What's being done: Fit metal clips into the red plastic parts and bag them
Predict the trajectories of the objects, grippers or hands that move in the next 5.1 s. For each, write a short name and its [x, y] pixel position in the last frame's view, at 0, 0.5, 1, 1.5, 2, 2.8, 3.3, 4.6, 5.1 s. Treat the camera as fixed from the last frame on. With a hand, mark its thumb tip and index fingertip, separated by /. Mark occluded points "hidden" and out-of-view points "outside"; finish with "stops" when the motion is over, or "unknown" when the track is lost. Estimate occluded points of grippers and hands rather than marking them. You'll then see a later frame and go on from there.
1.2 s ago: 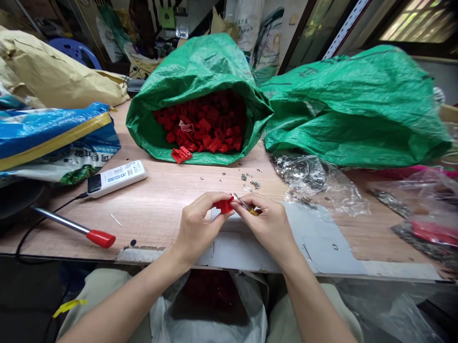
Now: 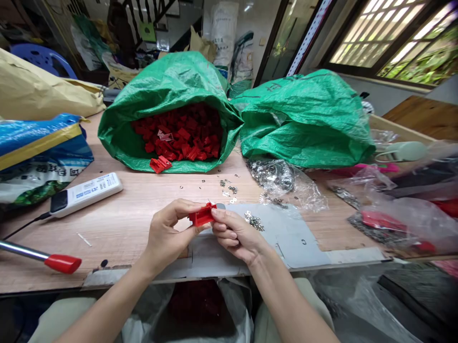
red plastic part: [203, 215] [207, 220] [206, 220] [206, 219] [207, 219] [209, 222] [210, 225] [206, 221] [207, 222]
small yellow-handled screwdriver: [245, 209] [258, 212] [249, 216] [253, 215] [251, 217] [232, 215] [232, 214] [222, 224] [222, 225]
left hand: [207, 222]/[201, 209] [212, 227]/[213, 214] [212, 227]/[212, 213] [211, 228]/[211, 215] [211, 227]/[211, 214] [211, 230]/[218, 218] [212, 231]/[218, 221] [210, 227]/[214, 217] [208, 228]/[214, 218]
right hand: [210, 210]/[212, 217] [250, 214]/[251, 220] [244, 219]/[243, 222] [248, 218]/[248, 226] [247, 221]/[247, 223] [220, 227]/[221, 218] [218, 225]/[223, 217] [221, 222]/[219, 227] [221, 222]/[219, 229]

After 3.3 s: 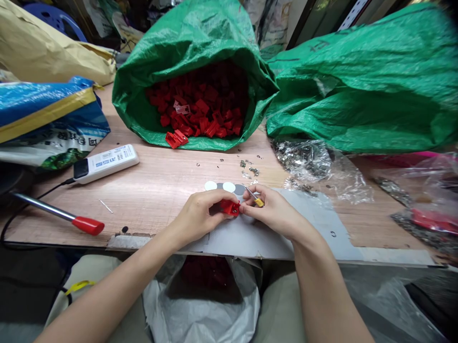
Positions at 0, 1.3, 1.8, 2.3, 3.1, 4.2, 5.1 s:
red plastic part: [230, 207] [226, 202] [226, 203] [226, 205] [226, 205] [226, 204] [217, 183]
small yellow-handled screwdriver: [255, 198] [243, 207] [244, 209] [242, 208] [242, 205] [242, 207] [239, 191]
left hand: [232, 213]/[240, 204] [230, 208]/[235, 199] [228, 209]/[235, 200] [225, 210]/[236, 202] [226, 210]/[234, 202] [226, 210]/[235, 201] [217, 179]/[212, 178]
right hand: [239, 208]/[244, 200] [243, 205]/[238, 209] [243, 205]/[239, 212] [240, 206]/[236, 213] [240, 204]/[237, 210] [239, 203]/[236, 211] [239, 193]/[231, 185]

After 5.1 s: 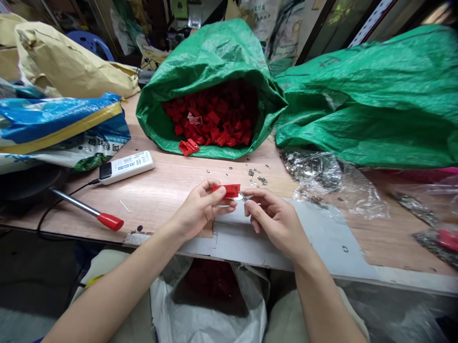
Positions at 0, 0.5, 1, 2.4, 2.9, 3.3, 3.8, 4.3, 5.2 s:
red plastic part: [226, 191] [235, 202] [226, 192] [230, 196] [243, 288] hidden hidden hidden hidden
red plastic part: hidden hidden hidden hidden hidden hidden [217, 137] [228, 186] [228, 197]
small yellow-handled screwdriver: [247, 199] [266, 228] [254, 207] hidden [268, 200] [246, 172] [228, 136] [246, 198] [269, 189]
left hand: [227, 186]/[222, 185] [233, 205]/[245, 194] [230, 191]/[225, 191] [229, 190]/[233, 199] [250, 300]/[231, 279] [245, 316]/[245, 281] [224, 187]/[225, 186] [232, 191]/[235, 173] [241, 207]/[226, 192]
right hand: [247, 201]/[240, 193] [249, 208]/[238, 196] [251, 205]/[242, 184] [247, 207]/[235, 191] [265, 187]/[260, 175] [225, 166]/[233, 155] [212, 140]/[222, 143] [236, 177]/[242, 196] [264, 191]/[262, 194]

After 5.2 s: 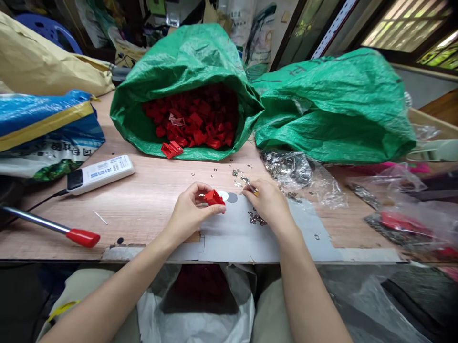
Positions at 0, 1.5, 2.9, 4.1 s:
red plastic part: [213, 198] [211, 203] [216, 206] [218, 212]
small yellow-handled screwdriver: [251, 188] [232, 194] [280, 194] [240, 205]
left hand: [227, 208]/[212, 194] [226, 211]/[207, 205] [227, 213]/[213, 205] [227, 221]/[213, 212]
right hand: [247, 190]/[245, 193] [216, 198]/[220, 194] [263, 196]/[263, 199] [229, 207]/[233, 214]

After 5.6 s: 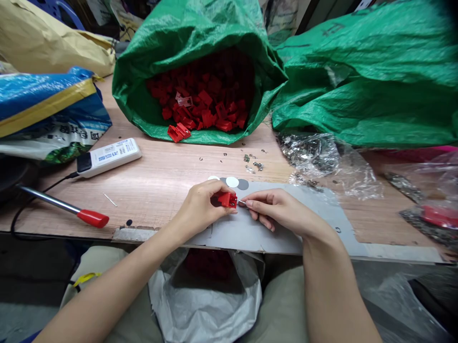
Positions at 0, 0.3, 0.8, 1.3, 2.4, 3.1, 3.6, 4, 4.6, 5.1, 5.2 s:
red plastic part: [228, 200] [227, 200] [227, 200] [227, 201] [227, 202] [227, 203] [228, 201] [228, 201] [227, 200] [210, 173] [215, 179]
small yellow-handled screwdriver: [244, 203] [243, 204] [243, 205] [244, 206] [242, 205] [244, 205] [245, 202] [246, 202] [242, 204] [233, 190] [229, 191]
left hand: [237, 210]/[234, 198] [237, 211]/[233, 199] [239, 210]/[232, 201] [238, 211]/[231, 201] [236, 211]/[229, 202] [235, 210]/[229, 205] [237, 210]/[229, 202] [236, 210]/[230, 203] [238, 210]/[231, 201] [202, 161]/[215, 174] [208, 166]/[218, 178]
right hand: [243, 202]/[250, 215] [241, 204]/[246, 215] [239, 205]/[242, 214] [240, 206]/[242, 215] [240, 202]/[241, 214] [239, 204]/[238, 213] [240, 201]/[241, 212] [240, 203]/[240, 212] [237, 202]/[239, 211] [232, 190]/[227, 172] [227, 193]/[220, 173]

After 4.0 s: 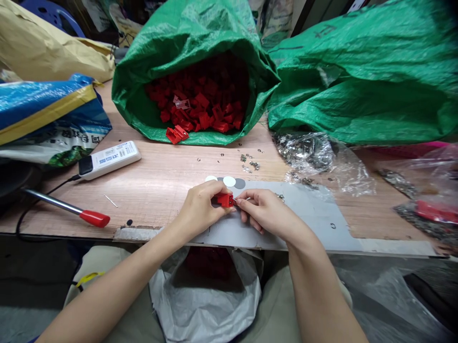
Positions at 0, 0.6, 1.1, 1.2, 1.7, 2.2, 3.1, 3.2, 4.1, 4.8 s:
red plastic part: [225, 200] [224, 199] [206, 173] [211, 178] [213, 178] hidden hidden hidden hidden hidden
red plastic part: hidden hidden hidden hidden hidden hidden [206, 171] [215, 179] [221, 190] [221, 192]
small yellow-handled screwdriver: [243, 200] [239, 202] [228, 189] [224, 190] [233, 163] [240, 144] [264, 158] [300, 160] [261, 179] [244, 190]
small metal clip: hidden hidden hidden hidden hidden hidden hidden hidden [239, 181] [228, 183]
left hand: [233, 208]/[226, 201] [235, 208]/[227, 200] [199, 161]/[211, 173] [205, 166]/[214, 178] [210, 169]/[214, 180] [240, 270]/[236, 261] [218, 174]/[214, 163] [226, 188]/[223, 174] [230, 194]/[224, 186] [228, 194]/[226, 186]
right hand: [236, 201]/[236, 210] [234, 201]/[236, 209] [227, 188]/[223, 171] [223, 191]/[216, 173] [226, 185]/[219, 174] [225, 141]/[233, 129] [249, 159]/[244, 157] [277, 158]/[273, 160] [246, 178]/[244, 177] [234, 189]/[230, 193]

